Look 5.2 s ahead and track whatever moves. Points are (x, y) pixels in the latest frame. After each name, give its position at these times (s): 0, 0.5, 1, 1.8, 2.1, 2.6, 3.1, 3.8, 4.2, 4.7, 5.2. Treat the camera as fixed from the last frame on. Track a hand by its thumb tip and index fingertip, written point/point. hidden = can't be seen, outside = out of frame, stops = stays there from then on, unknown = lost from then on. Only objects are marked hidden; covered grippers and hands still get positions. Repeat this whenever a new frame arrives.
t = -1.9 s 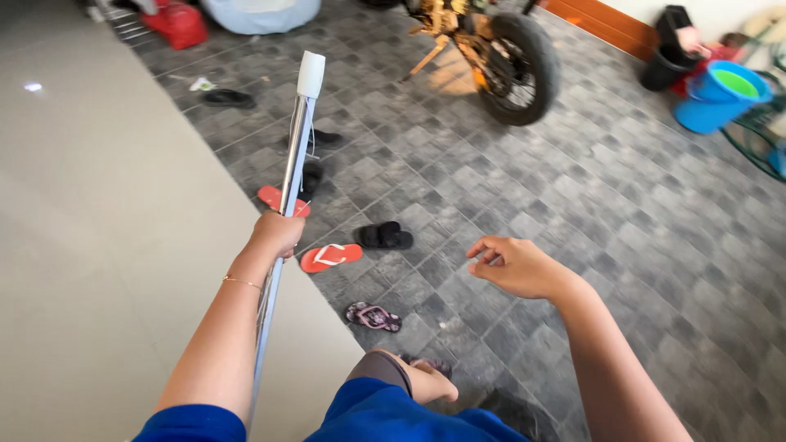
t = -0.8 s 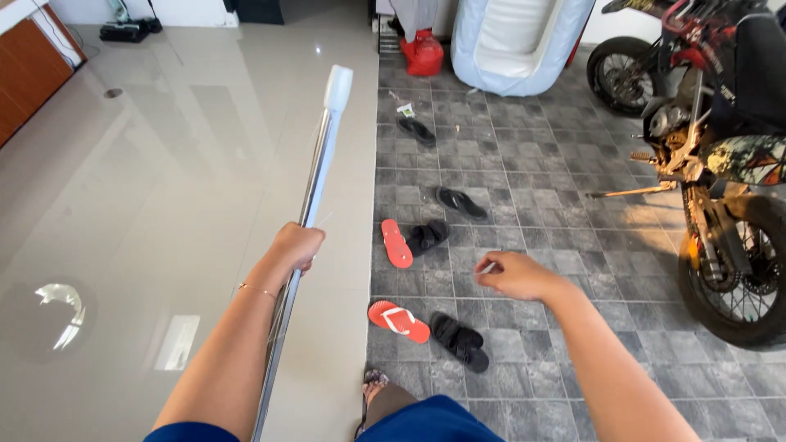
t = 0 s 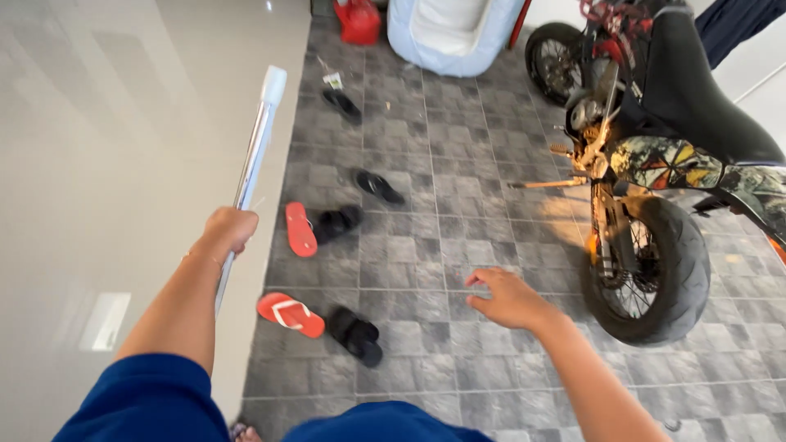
broom with metal handle: (230, 255) (310, 248) (319, 242) (308, 316) (311, 328) (313, 329) (294, 314) (295, 281) (284, 204) (313, 26) outside
black strap sandal: (335, 223) (335, 223) (335, 223) (337, 261) (335, 272) (359, 280) (323, 259) (313, 234) (348, 180) (403, 53) outside
black strap sandal: (355, 335) (355, 335) (355, 335) (355, 335) (355, 335) (355, 335) (355, 335) (335, 277) (341, 219) (387, 67) outside
left hand: (247, 226)/(249, 236) (314, 210)/(314, 222) (326, 245)/(323, 257) (310, 309)/(313, 321) (312, 321)/(316, 332) (314, 323)/(318, 333) (298, 309)/(299, 322) (298, 276)/(297, 288) (291, 201)/(290, 214) (321, 31)/(313, 43) outside
right hand: (471, 302)/(472, 286) (463, 219)/(457, 212) (401, 213)/(394, 213) (344, 259)/(343, 255) (348, 266)/(339, 268) (349, 277)/(360, 283) (344, 287)/(337, 274) (327, 252)/(312, 248) (358, 186)/(351, 183) (409, 52)/(406, 46) outside

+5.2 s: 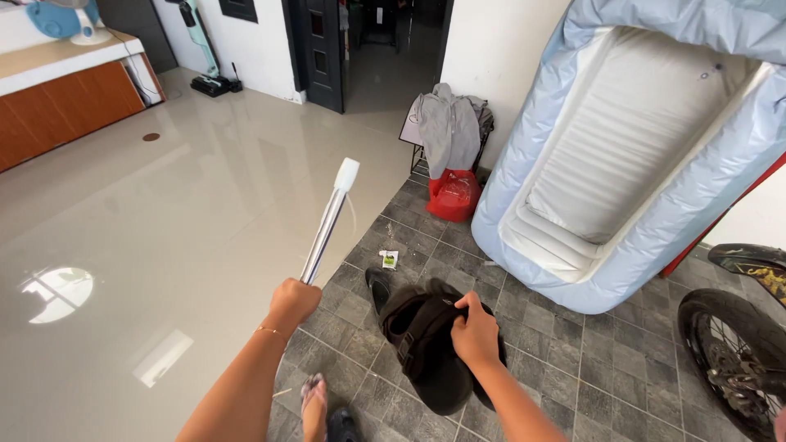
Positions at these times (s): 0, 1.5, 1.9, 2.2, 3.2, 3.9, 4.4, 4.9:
broom with metal handle: (307, 276) (341, 170) (343, 162) (336, 166) (327, 172) (326, 171) (323, 169) (320, 172)
black strap sandal: (464, 322) (452, 161) (409, 166) (403, 151) (392, 170) (384, 164) (384, 158) (382, 157)
black strap sandal: (424, 347) (429, 154) (390, 159) (388, 146) (379, 175) (369, 169) stops
left hand: (310, 292)/(307, 299) (347, 172)/(348, 182) (344, 164)/(346, 173) (334, 169)/(333, 175) (325, 174)/(326, 182) (324, 174)/(326, 181) (322, 172)/(322, 178) (320, 174)/(319, 181)
right hand: (461, 317)/(460, 304) (453, 149)/(444, 151) (414, 159)/(406, 155) (405, 144)/(399, 140) (394, 165)/(388, 160) (369, 168)/(375, 166) (370, 164)/(376, 155) (367, 164)/(374, 158)

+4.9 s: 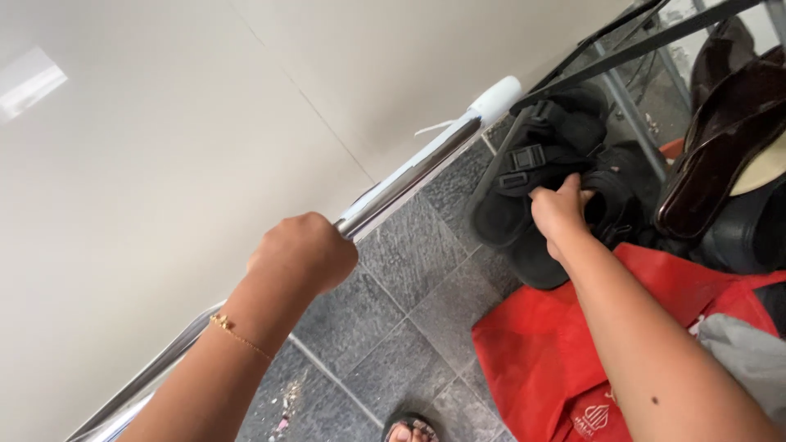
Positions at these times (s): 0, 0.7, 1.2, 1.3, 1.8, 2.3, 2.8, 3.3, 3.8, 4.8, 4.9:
broom with metal handle: (348, 227) (343, 251) (388, 331) (341, 374) hidden hidden outside outside outside outside outside
black strap sandal: (596, 211) (621, 180) hidden hidden hidden hidden hidden hidden hidden hidden hidden
black strap sandal: (537, 162) (716, 175) stops
left hand: (331, 252)/(327, 256) (324, 285)/(318, 284) (368, 382)/(354, 359) (333, 430)/(323, 397) unknown
right hand: (537, 189)/(572, 174) (453, 218)/(459, 192) (470, 333)/(462, 309) (468, 404)/(457, 371) outside outside outside outside outside outside outside

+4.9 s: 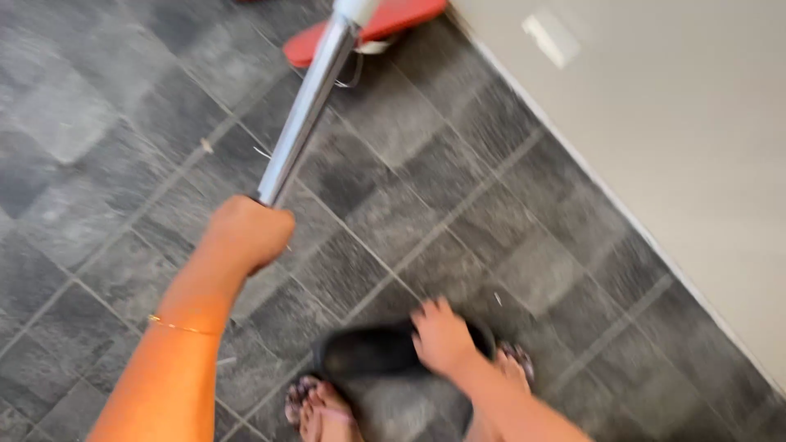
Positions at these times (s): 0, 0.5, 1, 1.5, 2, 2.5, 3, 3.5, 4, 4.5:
broom with metal handle: (268, 199) (397, 195) (465, 207) (379, 163) outside outside outside outside outside outside
black flip-flop: (399, 349) (633, 332) (609, 360) (583, 392) (392, 292) (147, 80) outside outside outside outside
black flip-flop: outside outside (637, 409) (642, 434) (525, 291) (207, 16) outside outside outside outside
left hand: (279, 223)/(265, 235) (411, 209)/(382, 225) (474, 223)/(445, 214) (406, 179)/(365, 173) outside outside outside outside outside outside
right hand: (417, 338)/(417, 320) (641, 354)/(629, 319) (605, 381)/(674, 435) (614, 408)/(661, 437) (474, 286)/(557, 293) (256, 49)/(282, 52) outside outside outside (423, 25)/(472, 44)

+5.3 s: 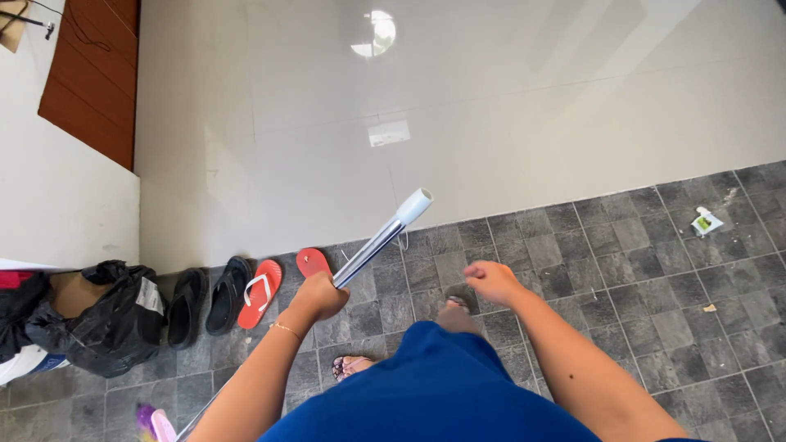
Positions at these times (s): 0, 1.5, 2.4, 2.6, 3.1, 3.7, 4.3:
broom with metal handle: (336, 282) (711, 110) outside outside outside outside outside
left hand: (344, 290)/(333, 294) (760, 145)/(749, 139) outside outside outside outside outside
right hand: (467, 281)/(465, 271) outside outside outside outside outside outside

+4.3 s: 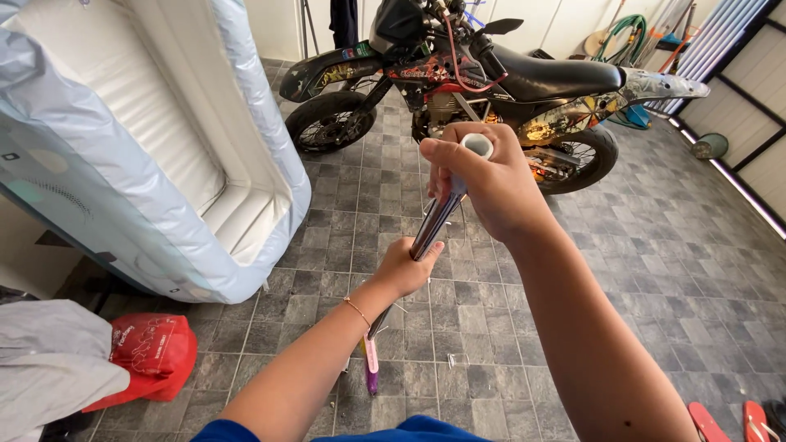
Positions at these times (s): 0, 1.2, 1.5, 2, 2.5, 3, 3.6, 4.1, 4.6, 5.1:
broom with metal handle: (415, 255) (423, 272) (410, 274) (246, 360) (296, 352) (481, 268) (317, 317) (373, 310) (520, 265) (336, 251)
left hand: (443, 244)/(421, 270) (447, 259)/(433, 280) (436, 259)/(424, 281) (276, 341)/(269, 362) (344, 334)/(342, 342) (498, 268)/(491, 278) (328, 313)/(323, 330) (409, 305)/(401, 316) (536, 273)/(520, 288) (378, 245)/(365, 268)
right hand: (427, 146)/(444, 176) (434, 173)/(455, 197) (426, 173)/(449, 194) (268, 260)/(284, 284) (379, 268)/(396, 295) (498, 202)/(507, 227) (356, 231)/(365, 254) (456, 239)/(461, 260) (548, 202)/(555, 205) (337, 155)/(343, 166)

